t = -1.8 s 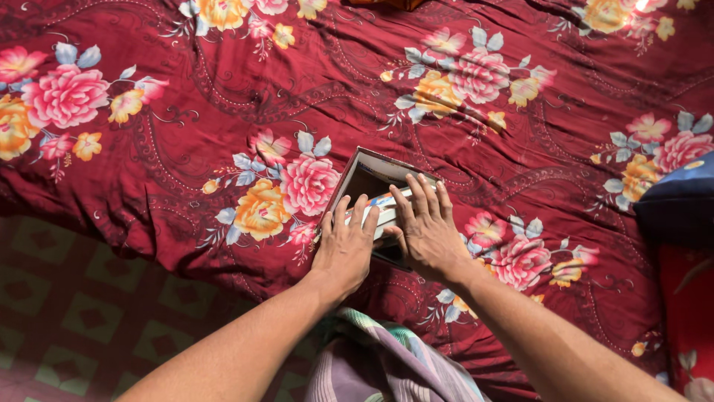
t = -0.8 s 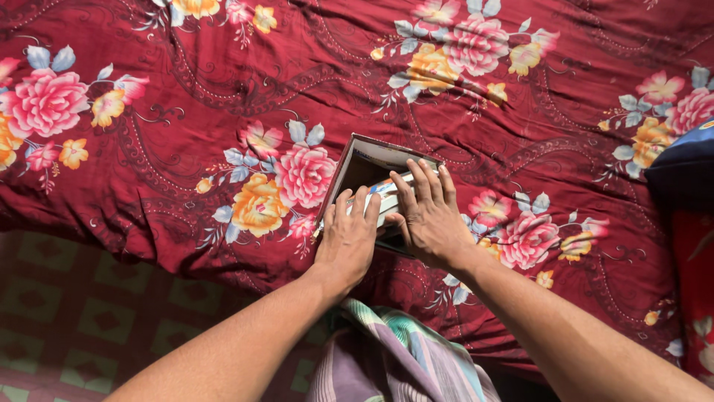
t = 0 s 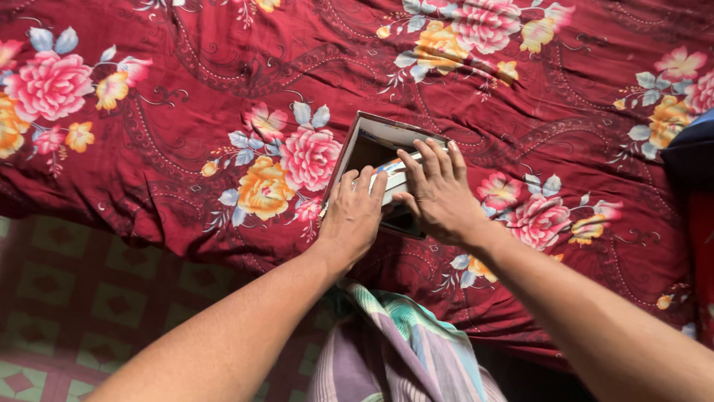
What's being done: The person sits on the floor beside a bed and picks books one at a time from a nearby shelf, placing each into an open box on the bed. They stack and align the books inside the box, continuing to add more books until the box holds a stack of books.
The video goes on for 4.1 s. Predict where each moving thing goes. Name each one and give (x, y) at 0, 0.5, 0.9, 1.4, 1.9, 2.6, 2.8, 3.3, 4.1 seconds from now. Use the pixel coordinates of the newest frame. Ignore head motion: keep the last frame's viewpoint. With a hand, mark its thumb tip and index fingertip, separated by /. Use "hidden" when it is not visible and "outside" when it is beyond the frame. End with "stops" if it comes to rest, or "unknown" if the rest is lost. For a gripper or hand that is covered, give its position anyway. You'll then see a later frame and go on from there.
left hand: (371, 202)/(382, 172) (359, 215)/(369, 175) (366, 198)/(375, 160) (362, 202)/(377, 170) (381, 215)/(376, 182) (477, 287)/(482, 266) (543, 355)/(550, 338) outside outside
right hand: (395, 191)/(403, 147) (412, 186)/(395, 164) (419, 173)/(395, 146) (424, 184)/(403, 157) (413, 205)/(408, 158) (570, 325)/(624, 300) outside outside outside

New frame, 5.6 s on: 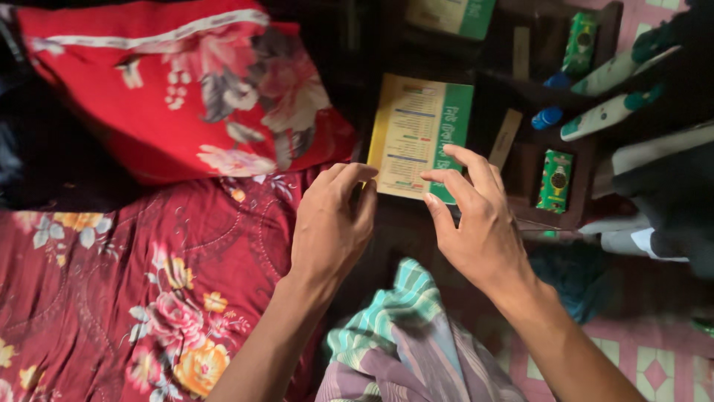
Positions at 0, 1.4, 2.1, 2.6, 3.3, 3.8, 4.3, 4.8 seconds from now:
yellow and green book: (421, 137) (423, 145) (427, 133) (351, 157) outside outside outside outside
left hand: (371, 184)/(372, 172) (389, 169)/(378, 166) (394, 142)/(396, 138) (314, 203)/(312, 194) outside outside outside outside
right hand: (428, 198)/(427, 173) (450, 178)/(464, 159) (485, 132)/(476, 132) (404, 192)/(394, 152) outside outside outside outside

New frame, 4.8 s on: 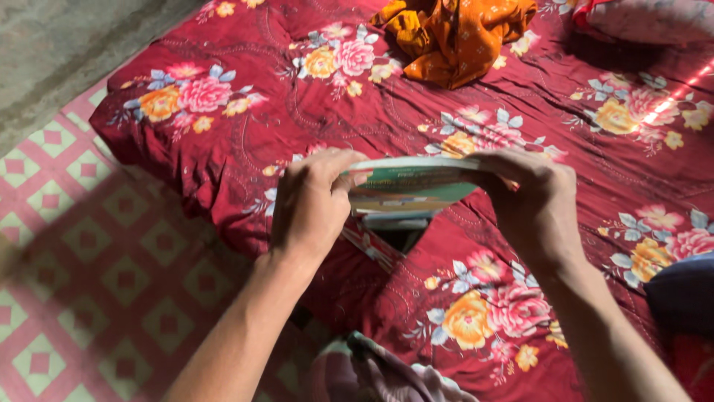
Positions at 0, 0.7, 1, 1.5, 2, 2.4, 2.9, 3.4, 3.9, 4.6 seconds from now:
yellow and green book: (413, 182) (421, 127) (412, 137) (404, 168) (402, 177) (398, 175) (404, 173) (390, 180) (386, 180) (402, 172)
left hand: (360, 169)/(363, 159) (380, 111)/(381, 100) (373, 129)/(378, 122) (363, 165)/(370, 160) (363, 179)/(375, 171) (359, 188)/(374, 178) (391, 213)/(388, 164) (378, 224)/(369, 174) (345, 198)/(359, 191) (367, 171)/(368, 183)
right hand: (475, 175)/(468, 157) (483, 123)/(483, 106) (464, 135)/(463, 118) (454, 173)/(443, 157) (446, 179)/(438, 167) (399, 201)/(406, 161) (407, 203)/(419, 155) (391, 208)/(401, 162) (402, 202)/(406, 164) (437, 166)/(429, 159)

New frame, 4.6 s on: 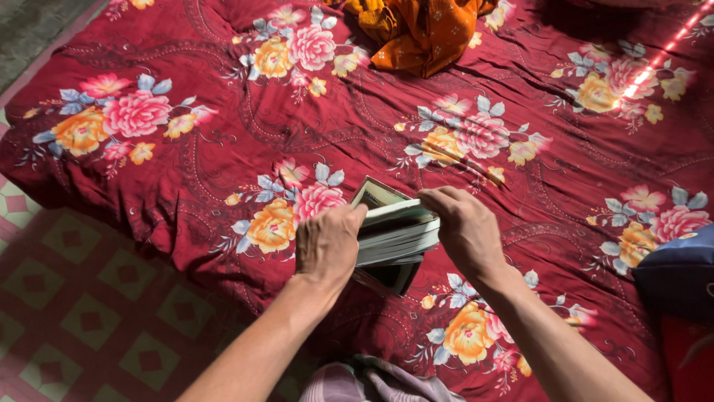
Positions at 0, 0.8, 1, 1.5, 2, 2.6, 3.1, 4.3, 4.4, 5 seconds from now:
yellow and green book: (390, 212) (398, 213) (396, 225) (385, 227) (385, 228) (387, 226) (386, 228) (387, 235) (387, 235) (383, 228)
stack of paperback books: (397, 240) (397, 240) (397, 240) (389, 241) (383, 242) (386, 247) (383, 251) (396, 261) (396, 260) (386, 249)
left hand: (349, 214)/(353, 226) (374, 209)/(375, 218) (370, 222)/(372, 225) (359, 235)/(362, 235) (375, 266)/(368, 226) (362, 268)/(359, 227) (351, 274)/(344, 236) (349, 253)/(352, 228) (345, 256)/(347, 232) (343, 243)/(343, 220)
right hand: (431, 204)/(420, 194) (448, 210)/(429, 197) (436, 224)/(422, 214) (422, 235)/(407, 213) (402, 252)/(409, 214) (410, 257)/(416, 219) (429, 265)/(437, 244) (449, 277)/(450, 264) (446, 276)/(447, 262) (439, 249)/(447, 246)

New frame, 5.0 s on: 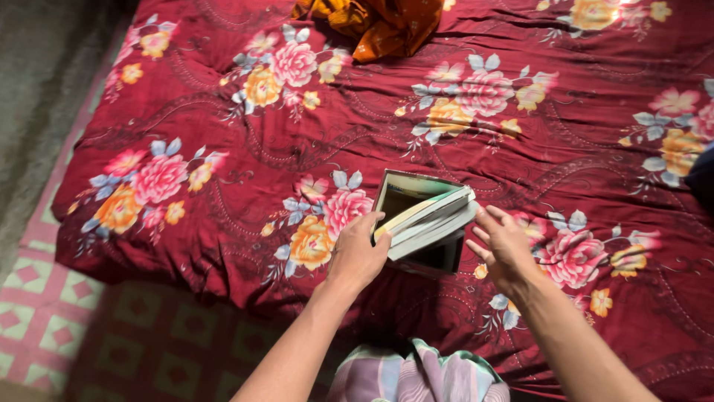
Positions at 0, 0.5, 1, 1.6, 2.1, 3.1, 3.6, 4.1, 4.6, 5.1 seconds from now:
yellow and green book: (419, 209) (423, 207) (434, 201) (432, 192) (436, 197) (426, 211) stops
stack of paperback books: (431, 227) (428, 231) (440, 218) (435, 212) (439, 219) (431, 233) stops
left hand: (387, 234)/(380, 213) (406, 261)/(396, 215) (396, 240)/(417, 196) (392, 235)/(410, 187) (415, 238)/(420, 197) (542, 328)/(545, 309) outside outside outside outside
right hand: (480, 213)/(485, 208) (439, 220)/(461, 201) (441, 234)/(472, 206) (440, 229)/(461, 201) (452, 237)/(471, 208) (593, 348)/(605, 324) outside outside outside outside

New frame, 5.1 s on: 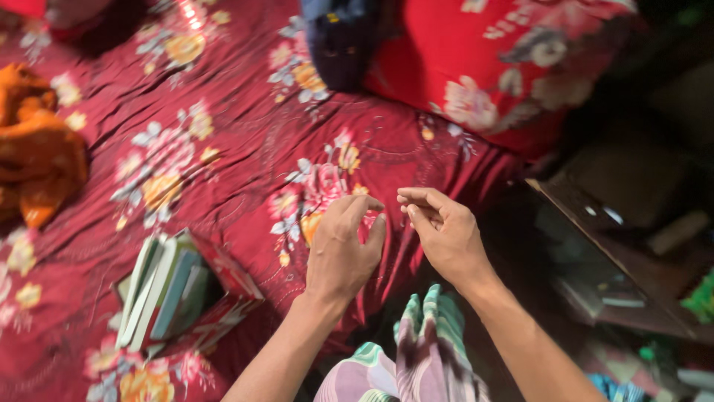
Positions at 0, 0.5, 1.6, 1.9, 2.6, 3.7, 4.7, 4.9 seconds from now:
yellow and green book: (138, 284) (138, 284) (138, 284) (138, 284) (138, 284) (164, 280) (156, 282) (155, 283)
stack of paperback books: (174, 293) (174, 293) (174, 293) (174, 293) (174, 293) (203, 284) (195, 284) (194, 286)
left hand: (382, 218)/(377, 207) (253, 235)/(244, 225) (116, 346)/(103, 348) (89, 352)/(80, 353) (151, 309)/(143, 304) (168, 319)/(165, 314) (141, 301)/(155, 302) (143, 296)/(153, 296)
right hand: (409, 207)/(401, 192) (304, 205)/(293, 194) (176, 257)/(154, 258) (143, 268)/(132, 263) (231, 262)/(241, 226) (251, 260)/(243, 258) (274, 258)/(268, 272) (266, 261)/(268, 271)

